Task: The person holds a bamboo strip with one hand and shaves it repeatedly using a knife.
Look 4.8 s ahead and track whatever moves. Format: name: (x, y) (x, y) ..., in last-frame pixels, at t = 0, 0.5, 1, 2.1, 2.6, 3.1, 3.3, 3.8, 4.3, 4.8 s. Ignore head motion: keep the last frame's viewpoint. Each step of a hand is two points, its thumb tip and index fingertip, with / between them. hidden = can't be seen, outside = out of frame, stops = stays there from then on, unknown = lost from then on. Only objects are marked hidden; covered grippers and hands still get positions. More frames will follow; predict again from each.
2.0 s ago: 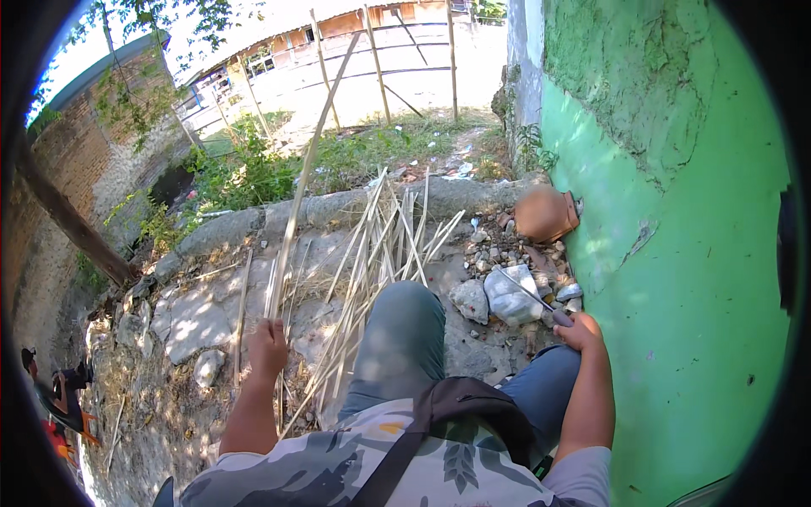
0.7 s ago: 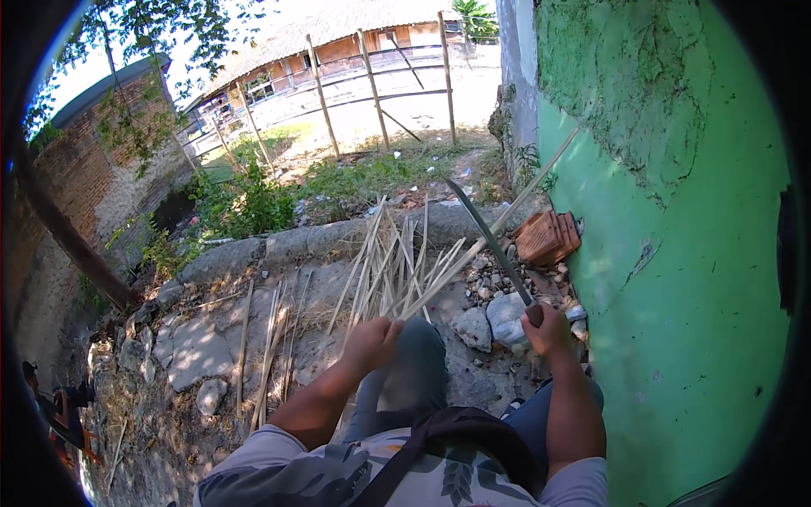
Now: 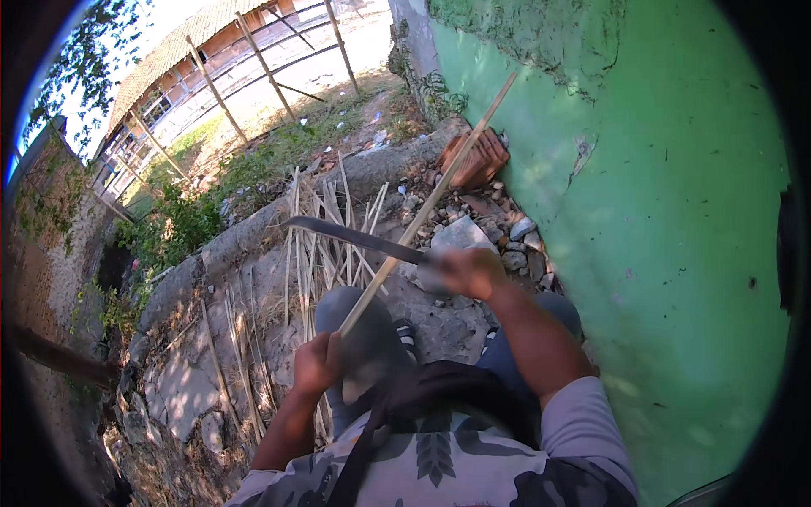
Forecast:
long bamboo strip: (428, 209) (423, 236) (420, 235) (416, 238) (414, 224) (411, 228) (410, 225) (404, 227) (401, 223) (397, 224)
long knife with wooden handle: (370, 242) (387, 231) (413, 196) (407, 214) (368, 261) (370, 267) (393, 213) (386, 224) (369, 255) (356, 294)
left hand: (337, 334)/(333, 348) (330, 369)/(326, 384) (330, 366)/(328, 383) (341, 369)/(341, 379) (340, 368)/(341, 381) (335, 368)/(337, 382) stops
right hand: (445, 274)/(451, 265) (451, 268)/(457, 260) (460, 253)/(464, 250) (461, 270)/(468, 263) (450, 279)/(456, 271) (447, 277)/(455, 265) (453, 264)/(456, 258) (450, 276)/(453, 268) (446, 290)/(444, 279) (440, 294)/(439, 284)

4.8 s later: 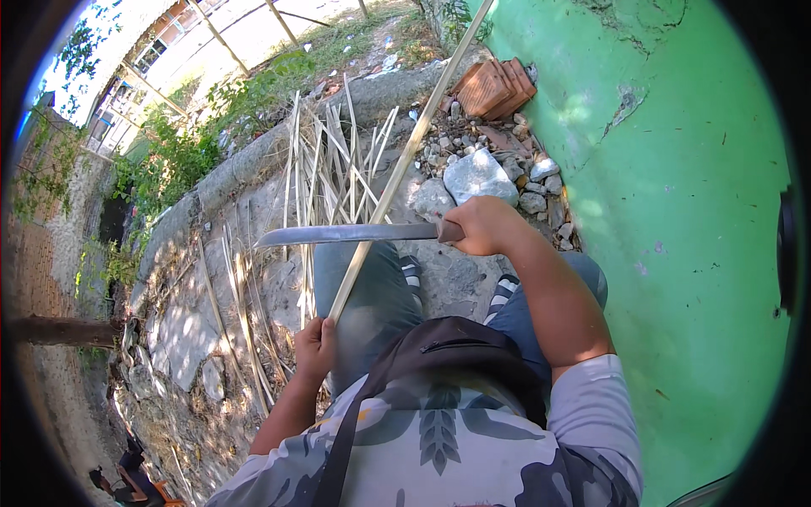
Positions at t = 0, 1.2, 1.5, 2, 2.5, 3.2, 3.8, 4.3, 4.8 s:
long knife with wooden handle: (359, 233) (364, 214) (396, 148) (414, 130) (406, 136) (407, 136) (401, 144) (411, 137) (418, 131)
right hand: (456, 238)/(456, 226) (461, 236)/(461, 222) (470, 212)/(471, 204) (474, 190)/(483, 190) (469, 205)/(473, 197) (469, 209)/(476, 202) (468, 211)/(471, 203) (470, 204)/(474, 195) (469, 206)/(473, 197)

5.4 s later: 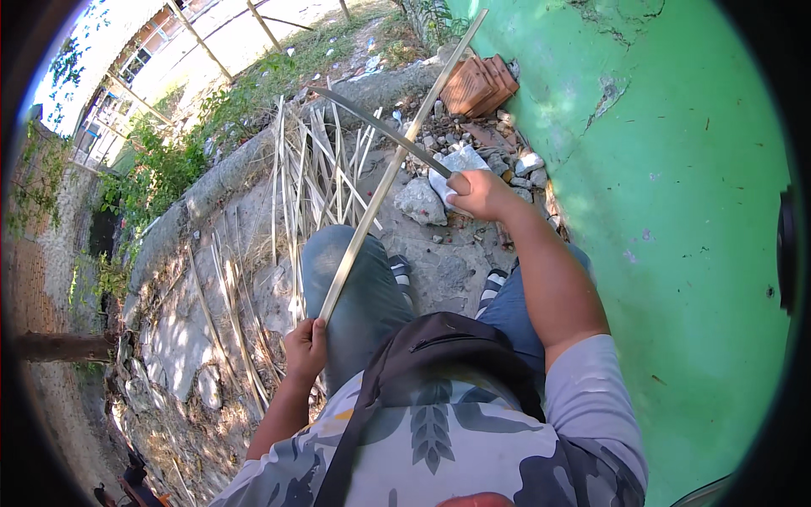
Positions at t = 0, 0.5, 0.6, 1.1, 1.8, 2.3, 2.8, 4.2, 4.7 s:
long knife with wooden handle: (393, 133) (349, 154) (349, 166) (368, 173) (347, 171) (341, 208) (342, 208) (362, 161) (371, 146)
left hand: (319, 318)/(318, 335) (313, 327)/(314, 346) (313, 335)/(316, 351) (319, 333)/(320, 348) (322, 332)/(319, 350) stops
right hand: (448, 201)/(456, 190) (440, 209)/(454, 194) (443, 201)/(461, 188) (435, 208)/(456, 197) (427, 211)/(443, 198) (421, 228)/(439, 211) (422, 223)/(444, 210) (431, 206)/(455, 193) (437, 196)/(447, 185)

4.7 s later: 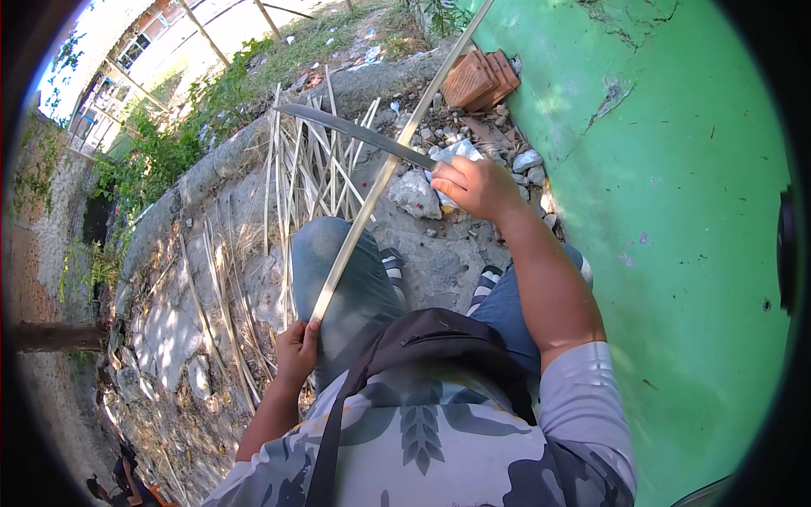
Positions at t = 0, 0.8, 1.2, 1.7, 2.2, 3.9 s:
long bamboo strip: (397, 155) (390, 163) (379, 164) (375, 163) stops
long knife with wooden handle: (367, 136) (357, 157) (335, 197) (336, 174) (327, 202) (341, 198)
right hand: (434, 189)/(444, 178) (426, 195)/(446, 190) (423, 212)/(445, 201) (419, 208)/(443, 194) (419, 213)/(439, 198) (440, 206)/(441, 195)

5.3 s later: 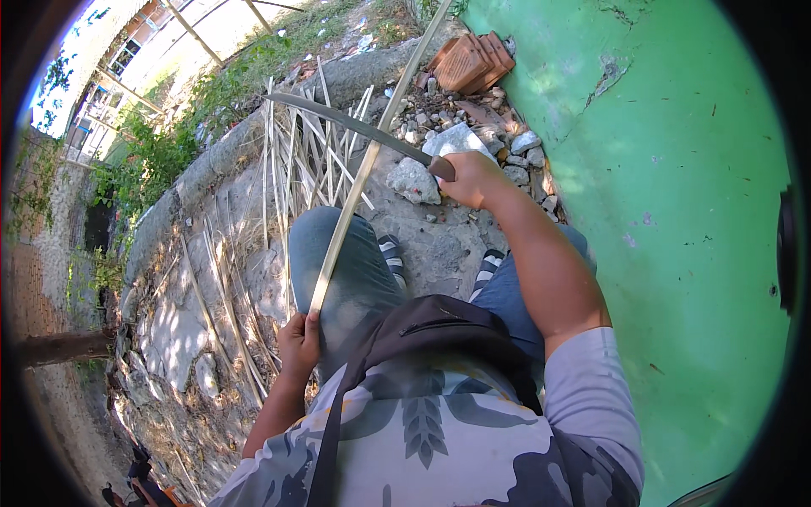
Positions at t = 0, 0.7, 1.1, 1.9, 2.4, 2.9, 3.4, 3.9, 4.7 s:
long bamboo strip: (374, 148) (361, 150) (374, 150) (360, 154) (358, 154) (363, 153) (370, 152) (365, 156) (363, 159)
long knife with wooden handle: (365, 129) (327, 181) (367, 126) (324, 190) (335, 158) (369, 118) (376, 117) (354, 136) (360, 128)
right hand: (443, 184)/(442, 175) (430, 201)/(431, 191) (445, 181)/(447, 173) (429, 201)/(431, 189) (433, 192)/(437, 181) (445, 173)/(448, 170) (446, 170)/(449, 166) (442, 177)/(447, 170) (439, 178)/(442, 173)

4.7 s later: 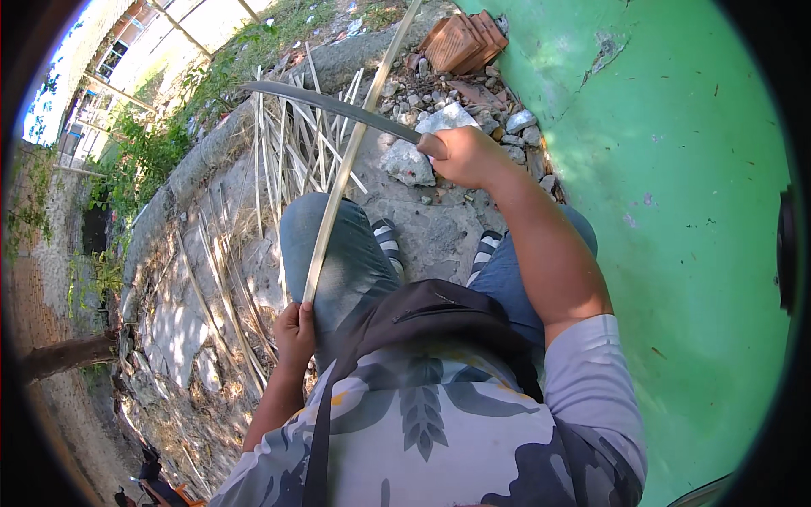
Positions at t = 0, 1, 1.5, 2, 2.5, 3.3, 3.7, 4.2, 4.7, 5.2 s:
long knife with wooden handle: (348, 110) (346, 125) (324, 180) (332, 132) (357, 110) (335, 146) (321, 172) (319, 171) (328, 142) (353, 105)
right hand: (432, 159)/(435, 154) (435, 167)/(441, 159) (424, 178)/(431, 172) (429, 168)/(429, 161) (440, 159)/(445, 153) (433, 169)/(437, 165) (424, 178)/(427, 170) (428, 175)/(426, 168) (427, 175)/(426, 167) (435, 157)/(439, 156)

